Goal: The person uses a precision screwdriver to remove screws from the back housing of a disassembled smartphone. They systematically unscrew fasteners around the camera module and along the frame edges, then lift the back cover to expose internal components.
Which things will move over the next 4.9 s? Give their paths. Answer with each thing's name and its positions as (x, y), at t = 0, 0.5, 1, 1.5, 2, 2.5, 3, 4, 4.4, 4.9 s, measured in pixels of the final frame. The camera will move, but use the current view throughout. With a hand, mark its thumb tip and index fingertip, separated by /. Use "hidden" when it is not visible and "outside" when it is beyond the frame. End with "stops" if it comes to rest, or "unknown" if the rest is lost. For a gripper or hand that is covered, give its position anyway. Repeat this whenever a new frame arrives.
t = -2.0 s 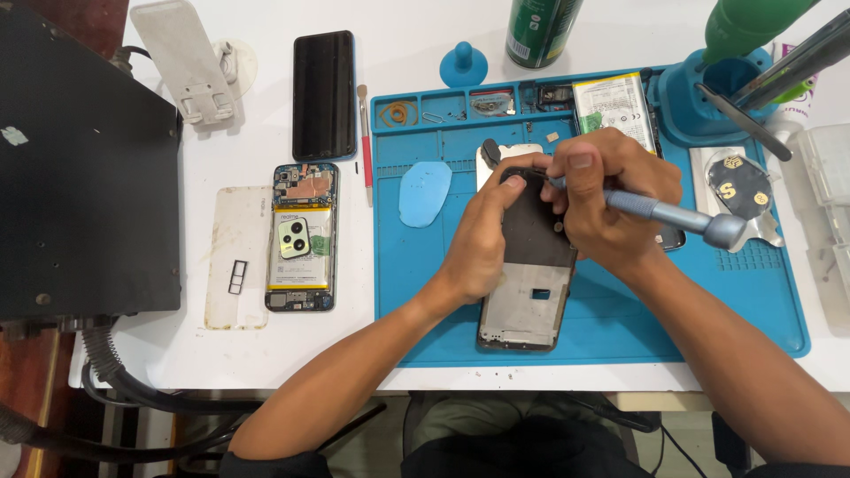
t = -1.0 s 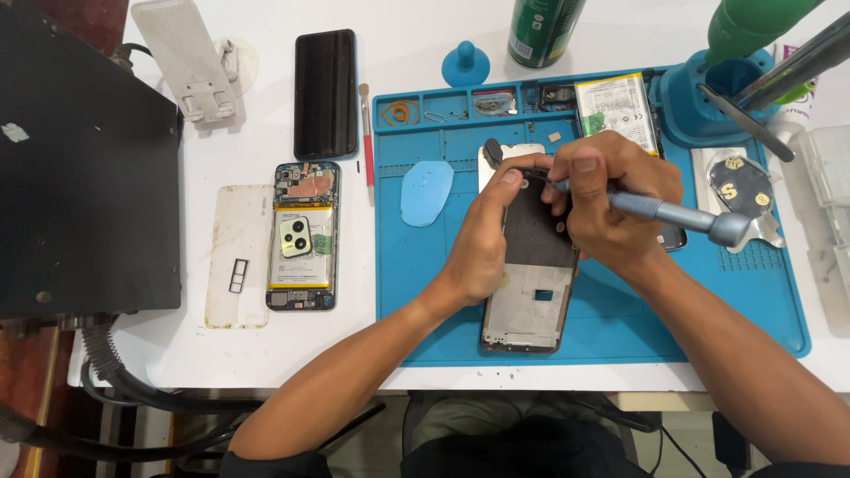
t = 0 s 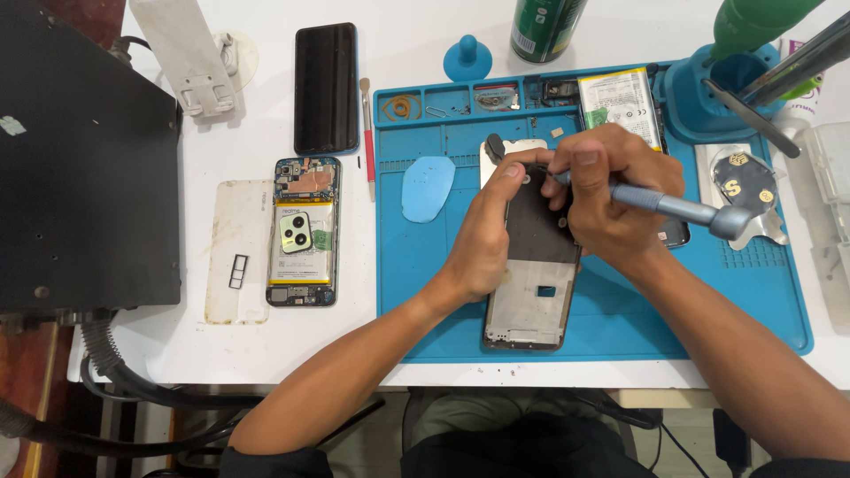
blue precision screwdriver: (648, 199) (651, 201) (649, 206) (654, 200) (682, 201) (685, 199) (689, 204) (691, 206) (688, 211) (685, 213)
left hand: (511, 167)/(557, 165) (512, 168)/(559, 167) (525, 184)/(558, 162) (533, 181)/(562, 166) (523, 173)/(566, 173) (523, 175)/(562, 180) (542, 198)/(562, 186) (533, 195)/(557, 202) (527, 200)/(553, 204) (538, 195)/(552, 209)
right hand: (585, 149)/(569, 164) (587, 151)/(575, 166) (584, 148)/(575, 163) (592, 147)/(579, 166) (654, 144)/(634, 168) (666, 139)/(636, 167) (679, 141)/(640, 171) (687, 147)/(643, 173) (679, 149)/(637, 177) (675, 152)/(634, 178)

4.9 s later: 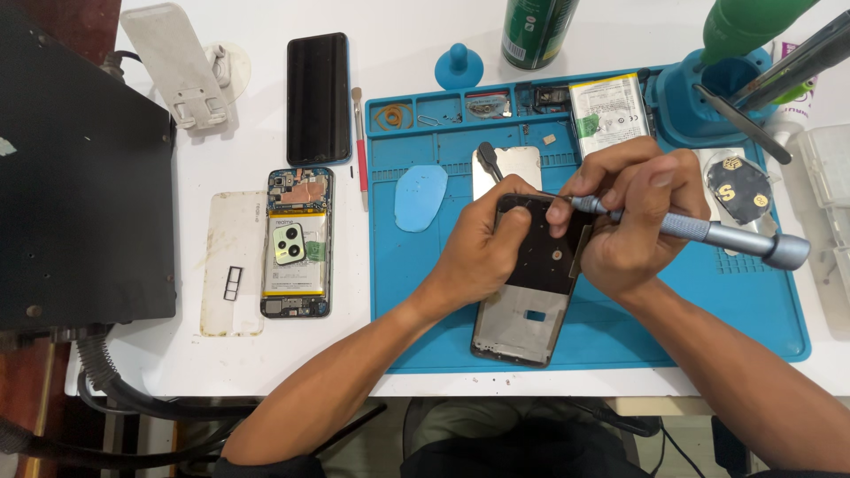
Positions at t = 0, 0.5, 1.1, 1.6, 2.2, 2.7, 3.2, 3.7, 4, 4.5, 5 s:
blue precision screwdriver: (677, 226) (686, 217) (690, 203) (693, 204) (616, 223) (603, 218) stops
black and silver phone frame: (530, 280) (536, 279) (543, 276) (545, 278) (536, 231) stops
left hand: (531, 206)/(546, 220) (540, 213)/(552, 212) (524, 198)/(552, 207) (529, 206)/(560, 202) (509, 183)/(523, 141) stops
right hand: (666, 166)/(627, 190) (678, 154)/(640, 182) (690, 141)/(647, 173) (686, 142)/(646, 171) (537, 185)/(582, 178) (522, 185)/(560, 182) (527, 173)/(565, 177) (534, 172)/(570, 176) (534, 174)/(571, 176) (540, 168)/(575, 171) (541, 167)/(573, 173)

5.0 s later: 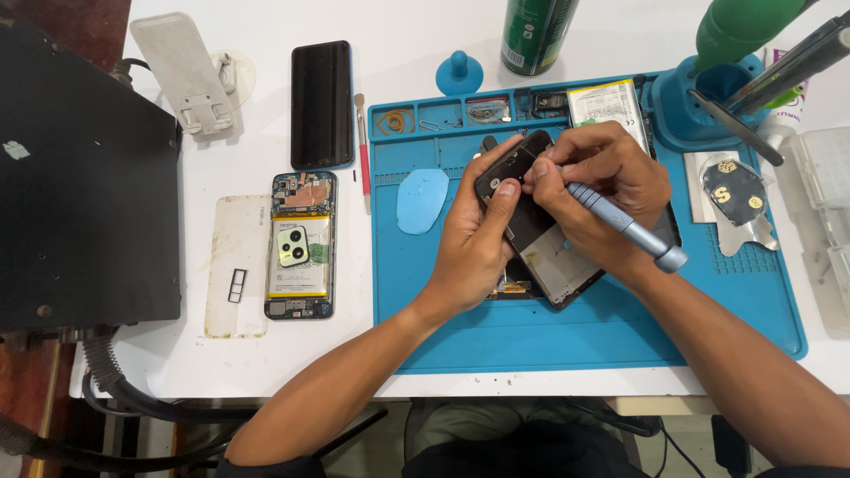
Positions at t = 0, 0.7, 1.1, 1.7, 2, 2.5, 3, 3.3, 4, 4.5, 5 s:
blue precision screwdriver: (607, 211) (616, 216) (612, 212) (607, 214) (609, 213) (616, 209) (607, 212) (603, 213) (603, 202) (587, 215) (593, 216)
right hand: (540, 165)/(572, 170) (549, 164)/(582, 169) (547, 159)/(581, 166) (543, 160)/(576, 168) (548, 157)/(579, 162) (556, 147)/(586, 157) (539, 181)/(577, 171) (529, 179)/(569, 176) (530, 165)/(565, 166) (534, 153)/(567, 170) (522, 177)/(555, 180)

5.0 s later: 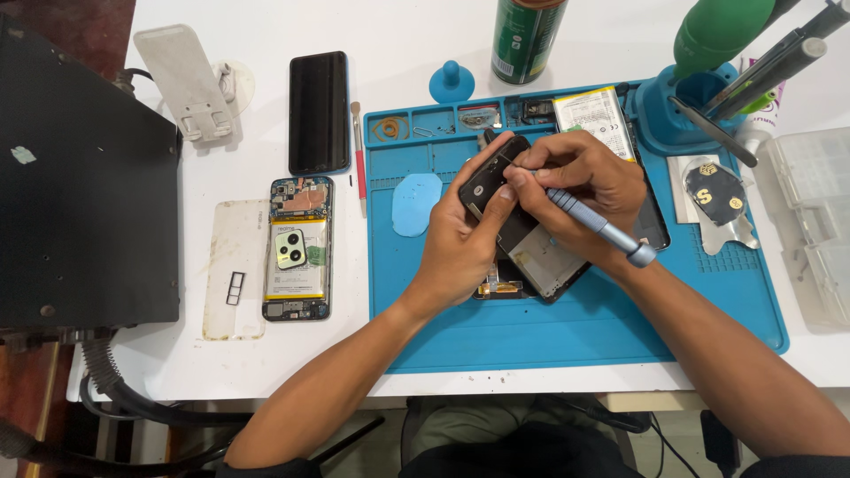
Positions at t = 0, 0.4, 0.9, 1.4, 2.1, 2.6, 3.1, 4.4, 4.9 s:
right hand: (514, 177)/(545, 180) (518, 174)/(546, 178) (514, 177)/(545, 181) (512, 184)/(546, 189) (509, 189)/(541, 191) (503, 201)/(538, 197) stops

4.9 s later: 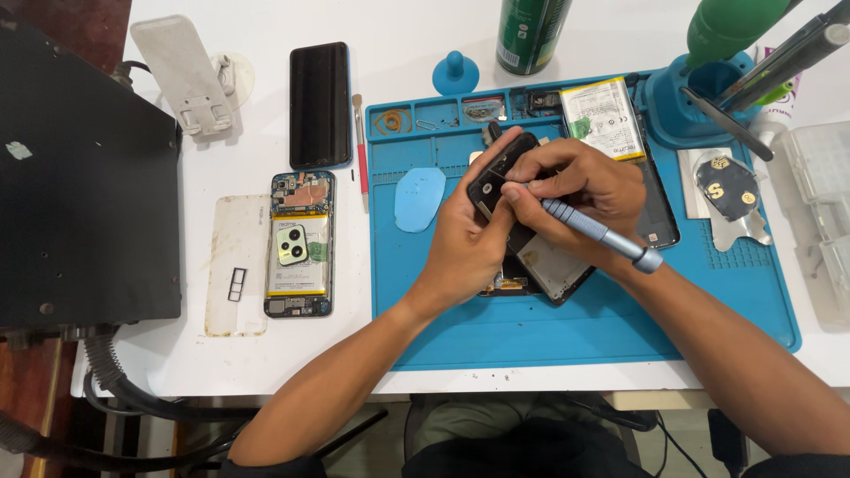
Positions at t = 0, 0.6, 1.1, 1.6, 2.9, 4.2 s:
blue precision screwdriver: (579, 222) (574, 229) (580, 227) (589, 226) (624, 176) (566, 238)
black and silver phone frame: (531, 222) (533, 221) (531, 220) (535, 221) (546, 198) (545, 195)
left hand: (523, 193)/(518, 132) (523, 204)/(525, 133) (523, 192)/(522, 132) (531, 199)/(524, 131) (418, 124)/(492, 145) (475, 154)/(542, 150)
right hand: (510, 192)/(542, 190) (501, 212)/(537, 206) (499, 205)/(535, 198) (511, 207)/(544, 201) (574, 114)/(598, 127) (505, 242)/(526, 224)

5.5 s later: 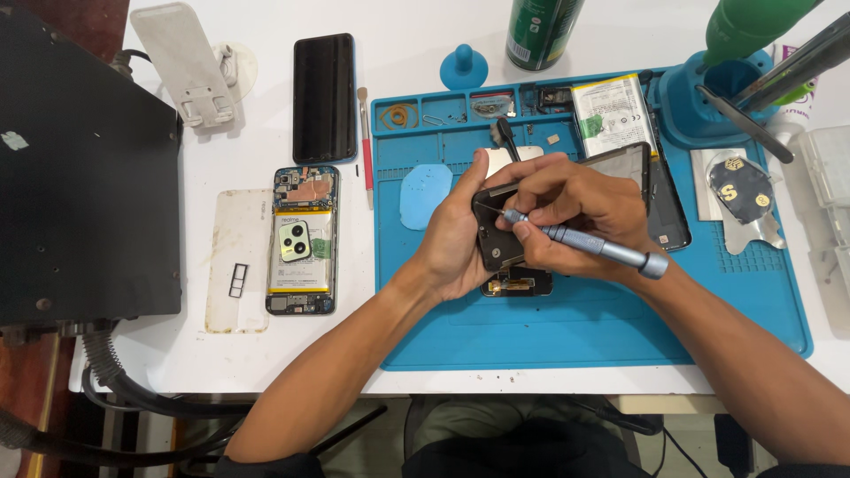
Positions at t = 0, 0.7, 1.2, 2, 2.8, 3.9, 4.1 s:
blue precision screwdriver: (574, 238) (576, 243) (569, 244) (568, 246) (557, 244) (557, 255) (553, 255)
black and silver phone frame: (560, 203) (560, 200) (560, 200) (561, 199) (556, 188) (545, 158) (544, 159)
left hand: (477, 142)/(565, 155) (482, 162)/(552, 159) (485, 159)/(559, 158) (485, 163)/(554, 161) (479, 161)/(550, 149) (469, 180)/(520, 174) (469, 177)/(521, 170)
right hand: (516, 226)/(544, 224) (516, 209)/(544, 211) (509, 224)/(536, 221) (507, 229)/(539, 226) (507, 215)/(535, 213) (498, 244)/(528, 233) (494, 246)/(526, 233)

